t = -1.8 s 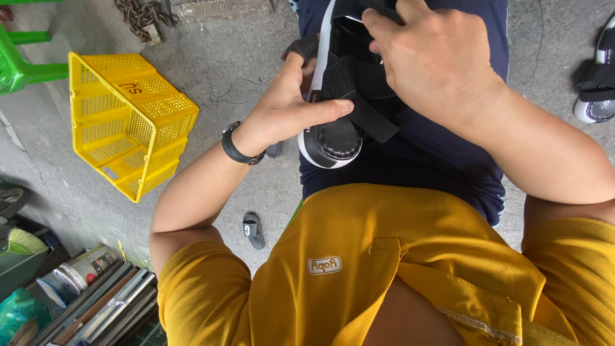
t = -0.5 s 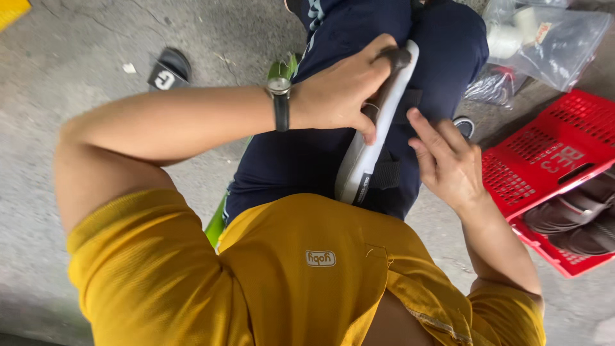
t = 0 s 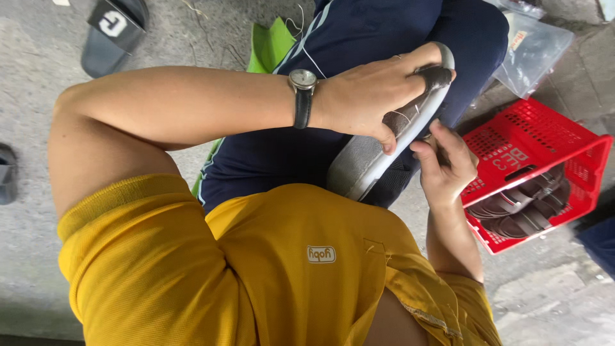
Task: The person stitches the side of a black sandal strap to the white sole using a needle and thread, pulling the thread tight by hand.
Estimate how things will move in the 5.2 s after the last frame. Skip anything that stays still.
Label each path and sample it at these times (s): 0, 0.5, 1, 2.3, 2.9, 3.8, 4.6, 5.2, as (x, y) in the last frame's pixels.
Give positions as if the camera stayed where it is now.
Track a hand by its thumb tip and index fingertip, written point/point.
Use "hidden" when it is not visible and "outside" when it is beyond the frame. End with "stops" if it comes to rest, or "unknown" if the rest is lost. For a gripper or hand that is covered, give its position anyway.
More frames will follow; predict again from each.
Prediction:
black sandal with white sole: (392, 135) (386, 136) (393, 135) (415, 146) (434, 137) (427, 143) stops
wooden-handled stitching awl: (431, 142) (425, 146) (431, 151) (430, 145) (418, 150) (409, 152) (457, 214) (433, 195)
white thread: (399, 114) (396, 115) (405, 128) (357, 65) (367, 69) (377, 78) (391, 90) (401, 96)
left hand: (387, 159)/(436, 82) (391, 149)/(424, 85) (396, 147)/(380, 118) (432, 142)/(408, 145) (434, 165)/(406, 160) (427, 167)/(422, 162) (437, 185)/(464, 167) (442, 232)/(478, 206)
right hand: (413, 144)/(436, 126) (424, 151)/(428, 123) (419, 146)/(436, 132) (432, 165)/(437, 132) (418, 164)/(427, 134) (391, 149)/(403, 140) (431, 207)/(432, 195) (412, 195)/(416, 186)

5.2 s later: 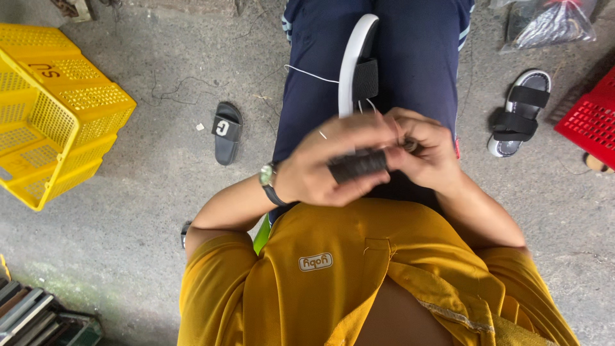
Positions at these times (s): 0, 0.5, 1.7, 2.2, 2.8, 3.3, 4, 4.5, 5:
black sandal with white sole: (357, 96) (357, 96) (386, 100) (377, 103) (383, 96) (379, 89) (363, 91) stops
wooden-handled stitching awl: (409, 145) (428, 139) (430, 92) (423, 106) (423, 82) (414, 91) (423, 83) (410, 67) (447, 91)
white thread: (313, 75) (300, 63) (302, 101) (302, 101) (302, 101) (302, 101) (340, 92) (332, 94) (312, 65)
left hand: (379, 168)/(383, 127) (270, 36)/(257, 35) (375, 126)/(368, 87) (376, 132)/(361, 97) (384, 130)/(343, 75) (401, 122)/(351, 66) (360, 118)/(321, 103) (324, 105)/(304, 120) (267, 57)/(298, 70)
right hand: (383, 152)/(388, 143) (403, 149)/(402, 149) (417, 126)/(408, 125) (407, 134)/(394, 109) (410, 115)/(408, 117) (406, 125)/(407, 127) (409, 79)/(404, 33) (404, 35)/(398, 41) (434, 53)/(410, 51)

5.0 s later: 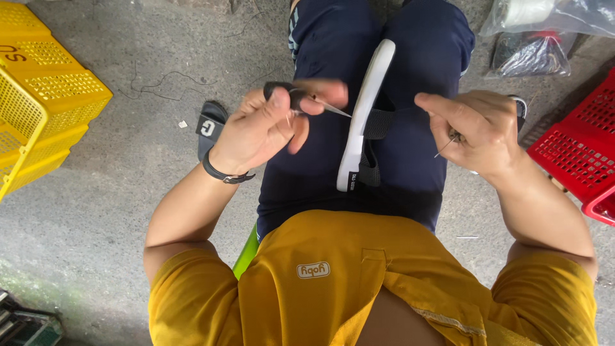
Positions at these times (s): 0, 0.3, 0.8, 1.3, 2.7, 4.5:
black sandal with white sole: (366, 117) (366, 117) (366, 117) (366, 117) (361, 147) (395, 146)
wooden-handled stitching awl: (455, 138) (458, 139) (440, 130) (431, 138) (401, 217) hidden
white thread: (332, 108) (347, 119) (332, 113) (346, 112) (284, 134) (284, 134)
left hand: (289, 101)/(319, 115) (341, 132)/(320, 130) (342, 129)/(312, 110) (355, 152)/(339, 90) (341, 182)/(329, 144) (405, 136)/(425, 132)
right hand: (446, 99)/(425, 96) (450, 104)/(426, 104) (409, 106)/(403, 105) (398, 129)/(395, 118) (374, 188)/(363, 193) unknown

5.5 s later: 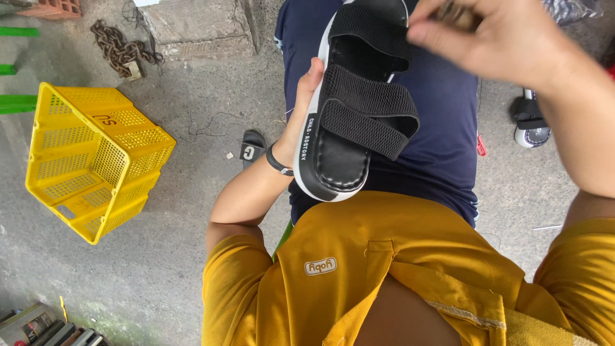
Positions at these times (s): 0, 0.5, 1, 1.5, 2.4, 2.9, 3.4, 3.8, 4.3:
black sandal with white sole: (357, 96) (360, 96) (360, 95) (348, 80) (342, 90) (355, 96) (360, 95) (354, 84) (364, 94)
wooden-handled stitching awl: (455, 16) (393, 48) (385, 57) (382, 80) (387, 50) (367, 69) (368, 82) (382, 72) (396, 61)
white thread: (294, 121) (294, 121) (294, 121) (294, 121) (294, 121) (294, 121) (294, 121) (294, 121) (356, 58)
left hand: (316, 63)/(373, 66) (333, 84)/(356, 66) (336, 85)/(354, 85) (319, 64)/(341, 70) (304, 76)/(344, 63) (318, 82)/(355, 73) (324, 82)/(357, 77) (340, 85)/(343, 66) (346, 80)/(330, 94)
right hand: (413, 32)/(412, 27) (374, 48)/(360, 25) (360, 65)/(363, 67) (380, 74)/(362, 75) (369, 70)/(387, 29) (370, 78)/(367, 64) (370, 88)/(367, 79) outside (373, 78)/(370, 47)

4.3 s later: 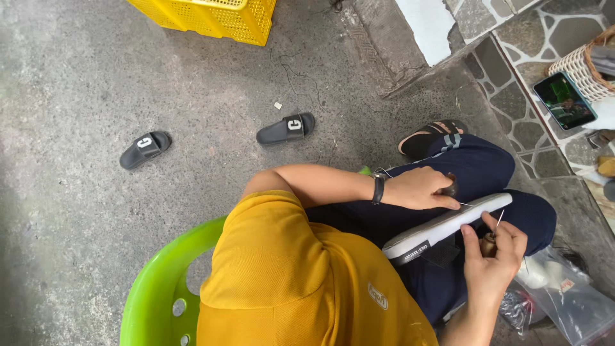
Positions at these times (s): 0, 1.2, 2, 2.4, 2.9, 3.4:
black sandal with white sole: (444, 233) (444, 233) (468, 226) (463, 232) (454, 225) (454, 223)
wooden-handled stitching awl: (490, 240) (470, 283) (525, 284) (538, 248) (519, 235) (512, 225)
white thread: (465, 204) (470, 179) hidden hidden hidden hidden
left hand: (459, 209)/(432, 197) (446, 183)/(463, 151) (471, 212)/(484, 229) (458, 225)/(458, 228) (449, 215)/(456, 227) (445, 209)/(453, 226)
right hand: (467, 228)/(489, 215) (451, 266)/(463, 259) (512, 294)/(537, 279) (528, 255)/(551, 244) (513, 248)/(527, 231) (509, 238)/(518, 220)

